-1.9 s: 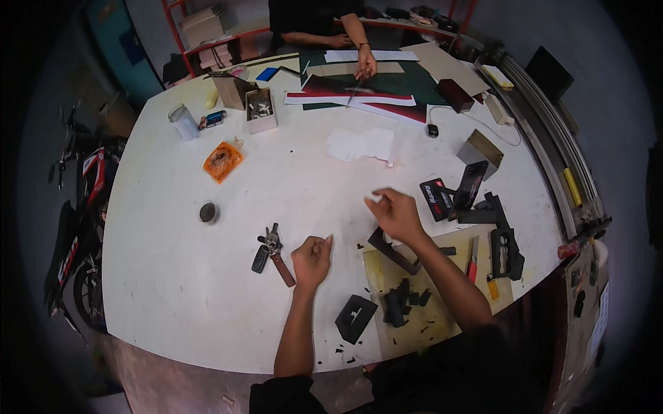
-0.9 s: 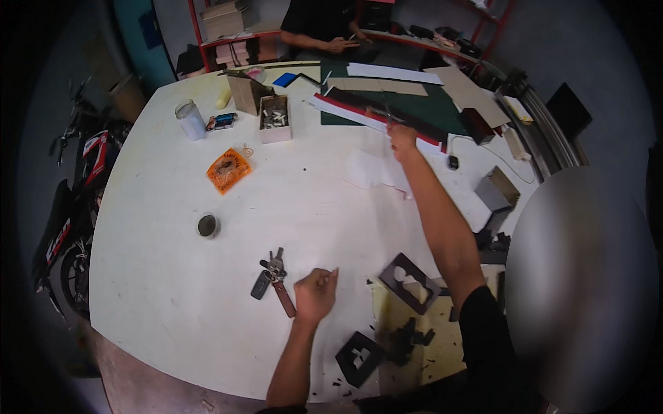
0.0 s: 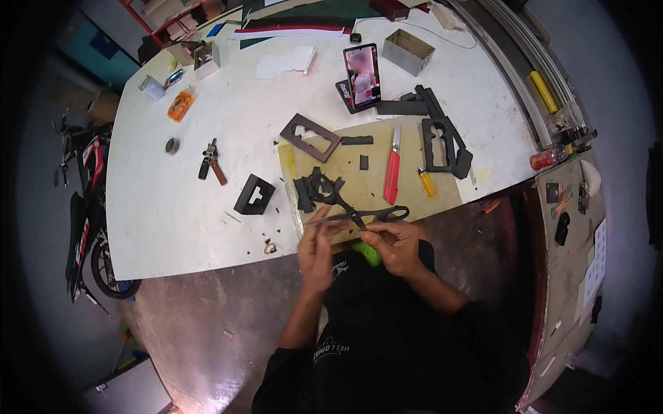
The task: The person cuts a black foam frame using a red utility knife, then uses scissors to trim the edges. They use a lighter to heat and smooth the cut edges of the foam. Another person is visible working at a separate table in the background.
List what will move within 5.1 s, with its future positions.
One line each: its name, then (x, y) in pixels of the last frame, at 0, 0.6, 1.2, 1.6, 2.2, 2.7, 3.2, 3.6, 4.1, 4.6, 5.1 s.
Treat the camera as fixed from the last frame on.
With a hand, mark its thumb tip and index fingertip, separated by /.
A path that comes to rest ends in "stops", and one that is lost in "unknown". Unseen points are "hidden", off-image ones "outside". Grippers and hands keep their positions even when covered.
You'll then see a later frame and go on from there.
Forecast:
black-handled scissors: (352, 214) (371, 253) (375, 255) (379, 263) (398, 262) (403, 245) (405, 245) (406, 247) (403, 249) (402, 250) (405, 243)
thick black foam frame with cutouts: (255, 196) (255, 196) (255, 196) (255, 196) (353, 224) (410, 250) stops
left hand: (322, 234)/(325, 206) (378, 252)/(374, 255) (341, 240)/(349, 247) (266, 216)/(241, 209) (317, 220)/(314, 213) (357, 237)/(362, 236) (358, 237)/(359, 236) (365, 239)/(360, 234) (366, 240)/(358, 235) (366, 243)/(360, 236) (370, 244)/(366, 238)
right hand: (362, 235)/(362, 230) (392, 272)/(385, 242) (383, 272)/(378, 252) (388, 271)/(377, 252) (397, 275)/(389, 250) (406, 269)/(394, 248) (409, 273)/(395, 249) (407, 275)/(394, 254) (400, 276)/(390, 259) (399, 277)/(394, 267) (406, 279)/(390, 254)

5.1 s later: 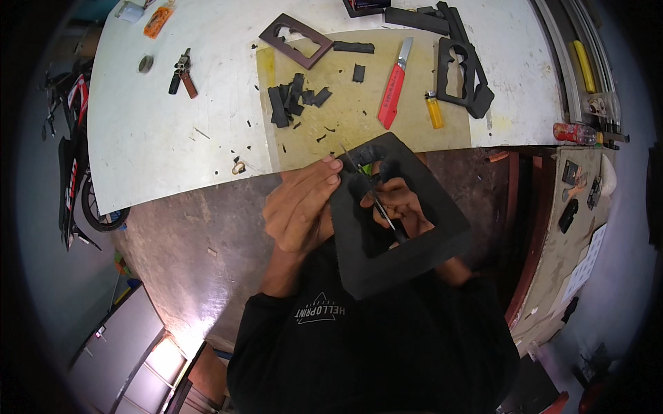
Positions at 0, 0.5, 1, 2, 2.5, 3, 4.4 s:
black-handled scissors: (380, 207) (383, 208) (382, 210) (395, 206) stops
left hand: (342, 181)/(335, 174) (337, 182)/(335, 176) (339, 188)/(334, 180) (327, 185)/(331, 180) stops
right hand: (386, 231)/(372, 195) (388, 227)/(372, 192) (381, 239)/(373, 202) (396, 232)/(385, 207) (397, 229)/(385, 204) (402, 230)/(389, 217) (398, 229)/(386, 212)

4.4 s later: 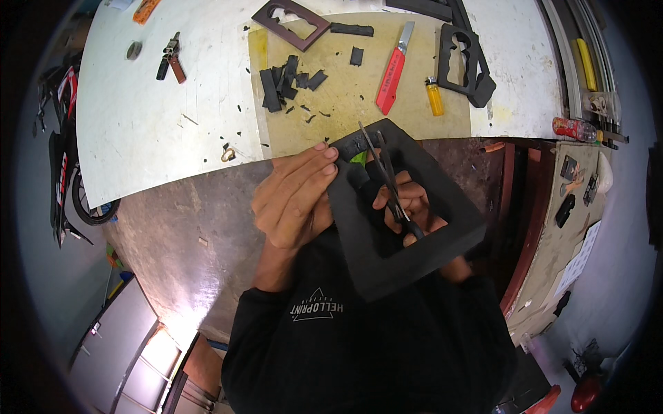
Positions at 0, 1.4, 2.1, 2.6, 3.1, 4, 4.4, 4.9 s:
black-handled scissors: (394, 194) (394, 197) (400, 196) (403, 198) (392, 207) (410, 88) stops
thick black foam frame with cutouts: (401, 209) (401, 211) (407, 211) (408, 210) (400, 207) (368, 188) (373, 191) (303, 98)
left hand: (324, 170)/(329, 167) (327, 169)/(329, 167) (333, 173)/(337, 170) (335, 167)/(337, 165) (327, 165)/(331, 169) (327, 175)/(320, 181) (336, 162)/(319, 154) (322, 154)/(304, 133)
right hand: (400, 221)/(386, 202) (397, 234)/(392, 216) (397, 223)/(387, 188) (403, 222)/(390, 201) (401, 237)/(383, 201) (409, 114)/(418, 97) (412, 106)/(420, 89) (445, 97)/(454, 92)

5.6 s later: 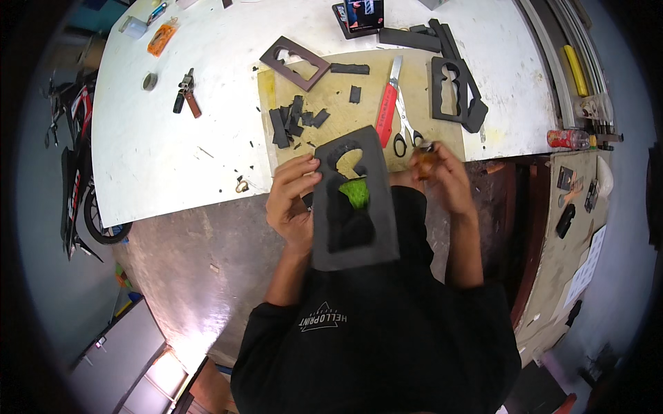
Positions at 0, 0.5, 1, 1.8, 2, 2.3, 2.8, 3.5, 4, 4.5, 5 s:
thick black foam frame with cutouts: (353, 200) (374, 227) (369, 234) (315, 171) (364, 224) (368, 227) (367, 229) stops
yellow lighter: (426, 160) (379, 207) (374, 213) (379, 212) (372, 214) (367, 212) (373, 212) stops
left hand: (330, 181)/(316, 172) (349, 203)/(341, 204) (345, 203)/(335, 197) (338, 193)/(321, 172) (341, 201)/(338, 196) (349, 207)/(345, 206) (349, 207)/(343, 203) (347, 210)/(341, 206) (352, 211)/(343, 204) (357, 214)/(343, 205) (351, 213)/(343, 204)
right hand: (433, 156)/(419, 152) (381, 172)/(366, 212) (387, 169)/(368, 208) (394, 178)/(377, 210) (383, 177)/(367, 202) (375, 182)/(363, 207) (375, 186)/(362, 209) (381, 190)/(355, 204) (378, 191)/(352, 202) stops

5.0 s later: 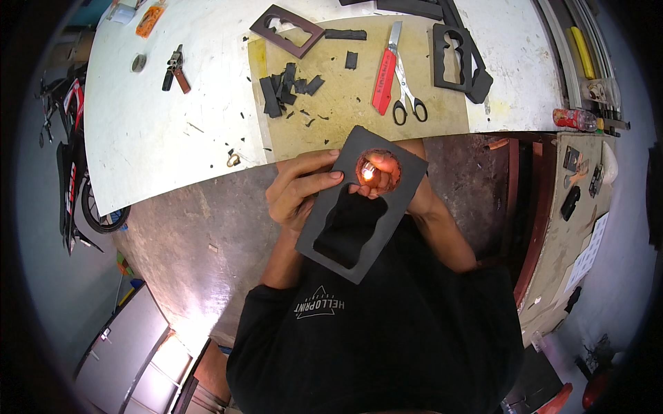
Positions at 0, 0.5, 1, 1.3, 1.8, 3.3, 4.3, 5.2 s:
yellow lighter: (371, 179) (371, 170) (370, 171) (370, 170) (371, 165) (368, 159) (368, 162) (362, 167)
left hand: (347, 183)/(337, 173) (338, 178)/(337, 168) (335, 177)/(336, 169) (333, 180)/(334, 170) (333, 177)/(335, 167) (354, 177)/(333, 164) (326, 176)/(326, 165) (329, 178)/(323, 169)
right hand: (374, 154)/(349, 174) (378, 143)/(356, 164) (374, 148)/(350, 163) (376, 145)/(352, 161) (379, 148)/(354, 151) (391, 128)/(353, 142) (380, 133)/(347, 145) (369, 142)/(344, 159)

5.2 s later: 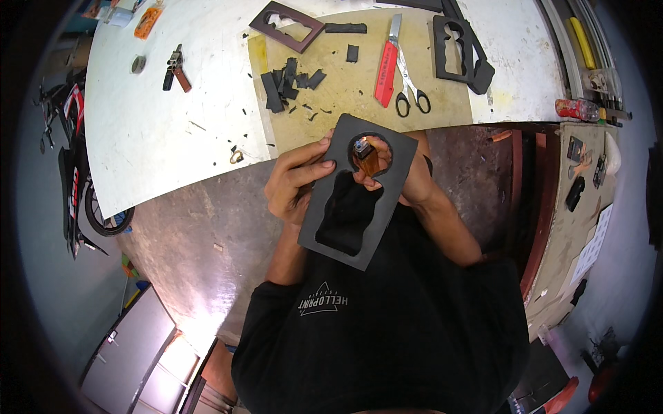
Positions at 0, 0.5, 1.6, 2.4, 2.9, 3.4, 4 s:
black-handled scissors: (408, 82) (408, 82) (407, 83) (393, 184) (375, 176) (356, 204) (378, 188)
thick black foam frame with cutouts: (357, 191) (358, 192) (285, 135) (284, 133) (323, 179) (326, 218) (333, 229)
yellow lighter: (367, 158) (367, 164) (427, 104) (434, 207) (423, 193) (418, 213) (422, 223)
left hand: (334, 170)/(328, 161) (338, 173)/(329, 159) (325, 161)/(303, 132) (323, 146)/(293, 123) (327, 155)/(303, 140) (324, 175)/(303, 177) (328, 212)/(299, 195)
right hand: (373, 133)/(349, 151) (366, 138)/(344, 151) (409, 98)/(435, 82) (392, 208)/(391, 192) (377, 191)/(377, 190) (375, 234)/(369, 234) (387, 201)/(386, 192)

